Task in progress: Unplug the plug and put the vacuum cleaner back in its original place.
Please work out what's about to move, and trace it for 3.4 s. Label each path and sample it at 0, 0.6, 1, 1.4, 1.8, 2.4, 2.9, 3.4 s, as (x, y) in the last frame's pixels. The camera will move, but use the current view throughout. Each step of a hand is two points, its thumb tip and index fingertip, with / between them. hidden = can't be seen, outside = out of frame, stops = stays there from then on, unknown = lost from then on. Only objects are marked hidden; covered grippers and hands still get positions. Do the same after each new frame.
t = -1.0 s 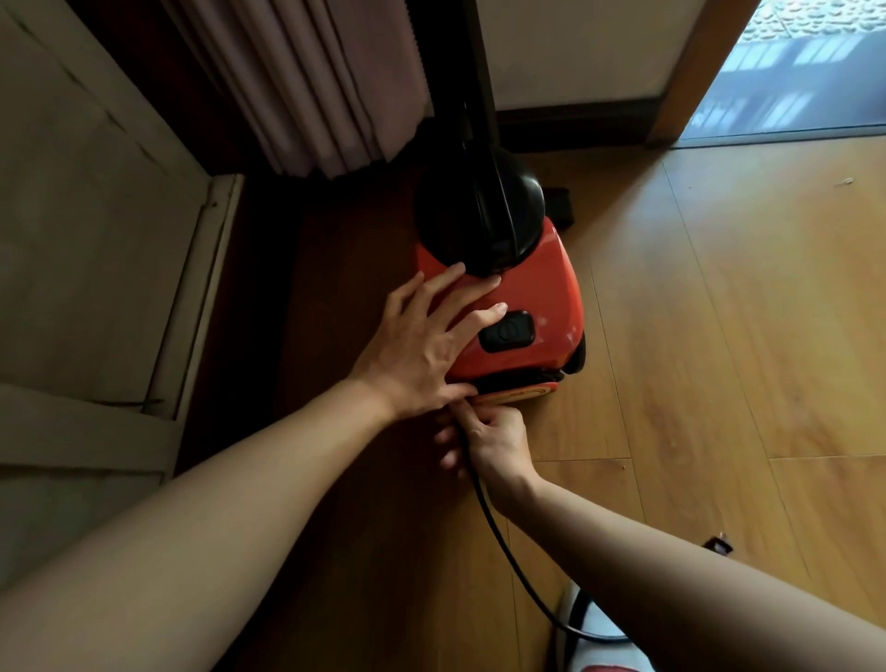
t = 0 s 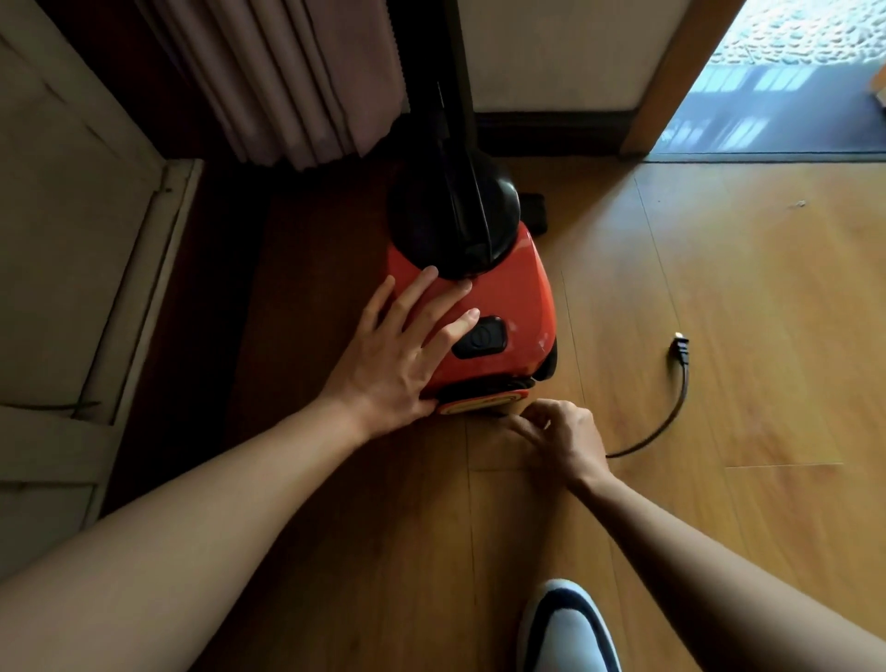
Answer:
black power cord with plug: (664, 424) (704, 376) (612, 469) (540, 498) (461, 496) (427, 509) (446, 434) (508, 415)
left hand: (437, 409)/(468, 309) (437, 410)/(466, 310) (437, 413)/(468, 311) (435, 409)/(466, 309) (444, 398)/(470, 309) (455, 406)/(471, 311) (432, 416)/(470, 309) (429, 415)/(470, 308)
right hand: (504, 421)/(517, 430) (570, 384)/(607, 399) (584, 357)/(561, 377) (509, 383)/(486, 391) (449, 398)/(430, 400) (410, 410)/(399, 442) (451, 444)/(460, 463) (484, 420)/(503, 413)

